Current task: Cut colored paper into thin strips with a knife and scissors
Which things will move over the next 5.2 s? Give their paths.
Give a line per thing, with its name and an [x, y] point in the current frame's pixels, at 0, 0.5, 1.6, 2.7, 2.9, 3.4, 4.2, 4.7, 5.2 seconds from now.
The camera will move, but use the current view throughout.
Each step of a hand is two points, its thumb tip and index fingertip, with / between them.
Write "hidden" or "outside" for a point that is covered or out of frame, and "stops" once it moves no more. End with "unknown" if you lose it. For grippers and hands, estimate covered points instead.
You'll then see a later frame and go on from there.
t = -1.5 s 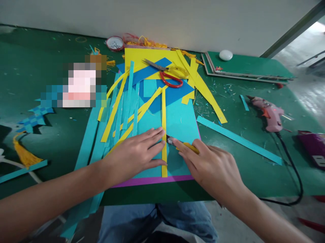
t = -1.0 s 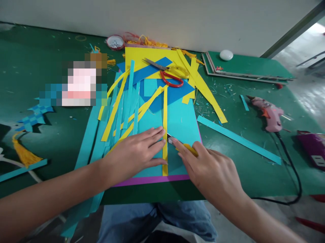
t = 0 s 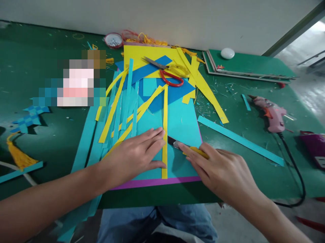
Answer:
yellow utility knife: [197, 151] [197, 150] [198, 162] [193, 145] [192, 142] [194, 146] [195, 151] [193, 151] [192, 147]
left hand: [165, 165]/[166, 142] [165, 165]/[167, 142] [166, 164]/[164, 142] [167, 163]/[167, 139] [167, 163]/[167, 140] [165, 158]/[169, 134] [167, 161]/[169, 140] stops
right hand: [193, 156]/[179, 144] [193, 156]/[179, 144] [197, 169]/[179, 157] [188, 149]/[176, 137] [187, 147]/[176, 136] [195, 150]/[178, 139] [195, 156]/[178, 143] [193, 157]/[179, 142] [190, 151]/[178, 137]

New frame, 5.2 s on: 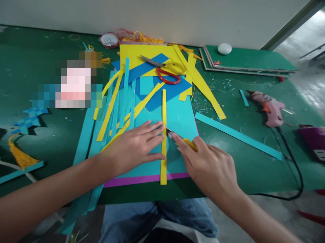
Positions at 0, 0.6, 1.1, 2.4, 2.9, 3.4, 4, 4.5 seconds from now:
yellow utility knife: [189, 144] [186, 129] [189, 141] [190, 146] [192, 137] [189, 131] [185, 114] [195, 97]
long yellow paper strip: [164, 136] [164, 136] [166, 147] stops
left hand: [164, 157]/[165, 138] [164, 158]/[164, 140] [166, 156]/[168, 128] [166, 156]/[167, 130] [166, 156]/[166, 131] [166, 155]/[166, 133] [166, 156]/[165, 135] [165, 156]/[166, 132]
right hand: [187, 147]/[175, 134] [181, 132]/[172, 120] [187, 147]/[174, 134] [194, 150]/[175, 137] [190, 141]/[176, 132] [186, 135]/[174, 124] [180, 118]/[172, 108] [190, 100]/[185, 88]

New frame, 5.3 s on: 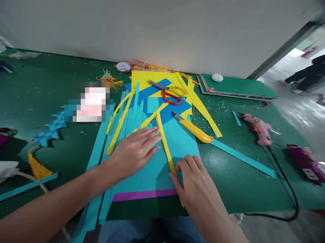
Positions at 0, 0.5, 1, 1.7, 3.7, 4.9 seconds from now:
long yellow paper strip: [167, 150] [168, 151] [165, 156] [169, 154] [145, 134] [86, 151]
left hand: [158, 148]/[163, 138] [157, 147]/[163, 135] [158, 147]/[162, 136] [159, 151]/[159, 149] [149, 136]/[151, 136] [150, 146]/[152, 146]
right hand: [172, 173]/[175, 174] [179, 168]/[182, 167] [183, 166]/[180, 168] [190, 162]/[189, 169] [215, 147]/[199, 151] unknown

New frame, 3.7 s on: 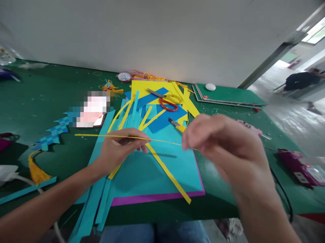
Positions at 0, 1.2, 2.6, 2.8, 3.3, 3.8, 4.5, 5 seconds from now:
red and yellow handled scissors: [164, 98] [164, 98] [200, 113] [200, 126] [189, 144] [185, 145] stops
long yellow paper strip: [142, 138] [89, 154] [94, 148] [96, 148] [97, 147] [99, 148] [98, 148] [100, 150]
left hand: [147, 141]/[148, 140] [147, 150]/[149, 149] [148, 144]/[145, 145] [148, 144]/[145, 144] [145, 144]/[145, 144] [147, 146]/[147, 145] stops

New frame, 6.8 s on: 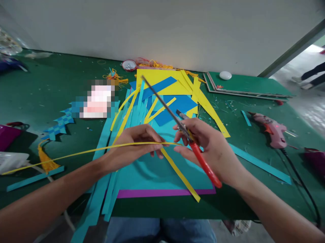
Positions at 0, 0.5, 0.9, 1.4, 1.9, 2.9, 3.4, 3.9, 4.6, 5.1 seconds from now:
red and yellow handled scissors: [189, 136] [192, 134] [197, 137] [194, 139] [193, 140] [194, 141] [189, 143] [189, 144] [189, 146] [199, 139]
long yellow paper strip: [102, 148] [110, 143] [110, 145] [108, 144] [110, 142] [111, 141] [114, 144] [117, 145] [116, 143] [128, 131]
left hand: [164, 145]/[158, 144] [159, 143]/[157, 143] [158, 142]/[154, 141] [158, 141]/[153, 140] [157, 139]/[152, 140] [157, 138]/[152, 140] [161, 142]/[155, 143] [162, 144]/[157, 146] [161, 145]/[157, 147] [157, 137]/[151, 137]
right hand: [176, 148]/[178, 132] [184, 149]/[186, 132] [195, 153]/[195, 133] [193, 151]/[193, 133] [192, 153]/[194, 134] [193, 155]/[195, 137] [189, 159]/[190, 139] [190, 159]/[190, 141] [190, 159]/[189, 142] [198, 153]/[199, 136]

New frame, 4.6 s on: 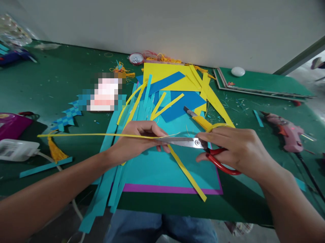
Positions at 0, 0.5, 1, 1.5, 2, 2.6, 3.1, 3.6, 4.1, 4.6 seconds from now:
red and yellow handled scissors: [198, 143] [209, 137] [201, 139] [199, 139] [196, 142] [203, 139] [202, 140] [201, 142] stops
long yellow paper strip: [124, 136] [136, 125] [138, 131] [139, 131] [138, 133] [147, 129] [146, 131] [146, 131] [146, 132] [148, 134]
left hand: [170, 141]/[165, 142] [166, 132]/[160, 131] [164, 135]/[161, 135] [165, 136]/[161, 135] [167, 138]/[161, 138] [168, 138]/[161, 132] [166, 134]/[159, 133] [163, 135]/[158, 135] [164, 135]/[158, 135] [165, 138]/[160, 136]
right hand: [198, 157]/[198, 139] [208, 152]/[208, 133] [200, 159]/[201, 135] [198, 163]/[198, 137] [196, 167]/[196, 141] [202, 160]/[203, 136] [203, 165]/[200, 138] [200, 168]/[197, 146] [199, 167]/[199, 148] [205, 172]/[200, 142]

